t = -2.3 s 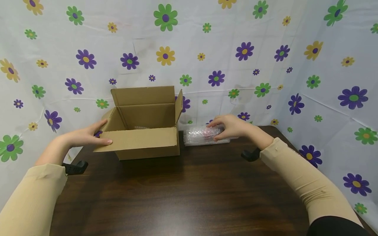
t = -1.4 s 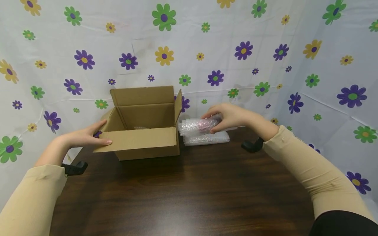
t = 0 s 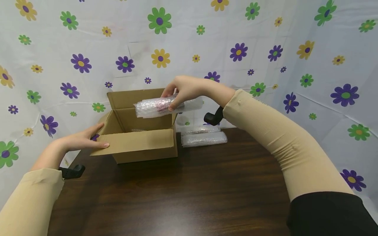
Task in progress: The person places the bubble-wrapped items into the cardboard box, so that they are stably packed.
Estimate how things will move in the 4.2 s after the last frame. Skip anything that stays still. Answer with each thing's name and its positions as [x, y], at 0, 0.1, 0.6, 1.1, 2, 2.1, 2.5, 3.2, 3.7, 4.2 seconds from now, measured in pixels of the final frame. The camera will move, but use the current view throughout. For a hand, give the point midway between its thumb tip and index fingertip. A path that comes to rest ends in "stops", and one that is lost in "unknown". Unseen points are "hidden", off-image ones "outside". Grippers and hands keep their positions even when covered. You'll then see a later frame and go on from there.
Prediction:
bubble-wrapped pink item: [165, 106] [162, 106] [146, 103] [142, 104] [139, 109] [140, 110] [140, 110] [142, 110] [142, 109] [149, 127]
right hand: [165, 105] [161, 105] [145, 102] [139, 104] [137, 109] [137, 109] [139, 108] stops

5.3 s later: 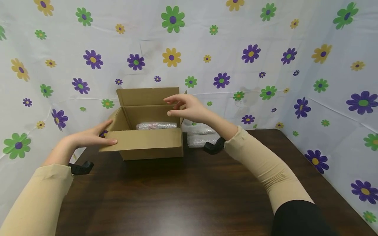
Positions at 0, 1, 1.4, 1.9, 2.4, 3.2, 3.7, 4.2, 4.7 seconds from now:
right hand: [165, 108] [214, 135] [215, 137] [212, 138] [212, 139] stops

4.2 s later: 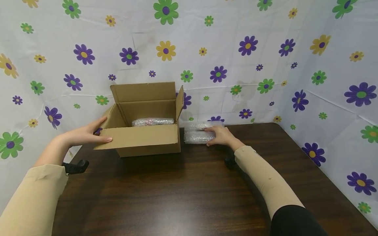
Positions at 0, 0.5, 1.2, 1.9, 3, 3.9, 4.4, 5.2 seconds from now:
bubble-wrapped long white item: [207, 136] [207, 135] [209, 131] [208, 132] [201, 127] [167, 106] [147, 97] [138, 101]
right hand: [205, 138] [208, 136] [211, 132] [210, 132] [202, 126] [171, 104] [150, 96] [138, 100]

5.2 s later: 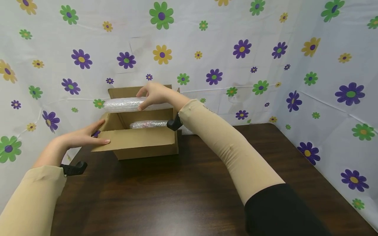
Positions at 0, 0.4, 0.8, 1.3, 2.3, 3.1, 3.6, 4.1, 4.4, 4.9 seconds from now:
bubble-wrapped long white item: [136, 104] [137, 111] [137, 116] [138, 120] [139, 129] stops
right hand: [135, 103] [137, 109] [137, 114] [138, 119] [139, 119] [163, 93] [187, 104] [197, 118] [197, 123] [200, 126]

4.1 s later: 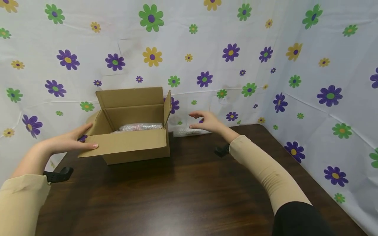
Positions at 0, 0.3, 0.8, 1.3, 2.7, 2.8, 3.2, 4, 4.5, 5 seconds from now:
bubble-wrapped item with dark markings: [191, 131] [191, 131] [191, 131] [191, 131] [190, 130] [189, 130] [190, 130] [191, 124] [195, 127] [199, 130]
right hand: [189, 120] [189, 125] [192, 128] [191, 128] [190, 131] [190, 131] [189, 131] [191, 125] [195, 127] [199, 130]

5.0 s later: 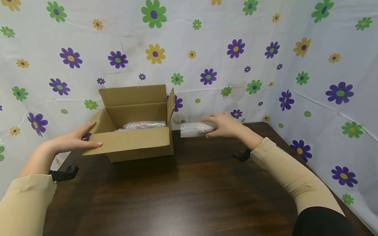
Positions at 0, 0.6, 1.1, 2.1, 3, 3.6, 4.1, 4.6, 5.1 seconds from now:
bubble-wrapped item with dark markings: [203, 128] [203, 126] [198, 124] [173, 113] [135, 107] [127, 110] [125, 108] [129, 113] [130, 113]
right hand: [202, 129] [203, 127] [199, 125] [175, 113] [139, 106] [129, 109] [127, 107] [130, 112] [132, 112]

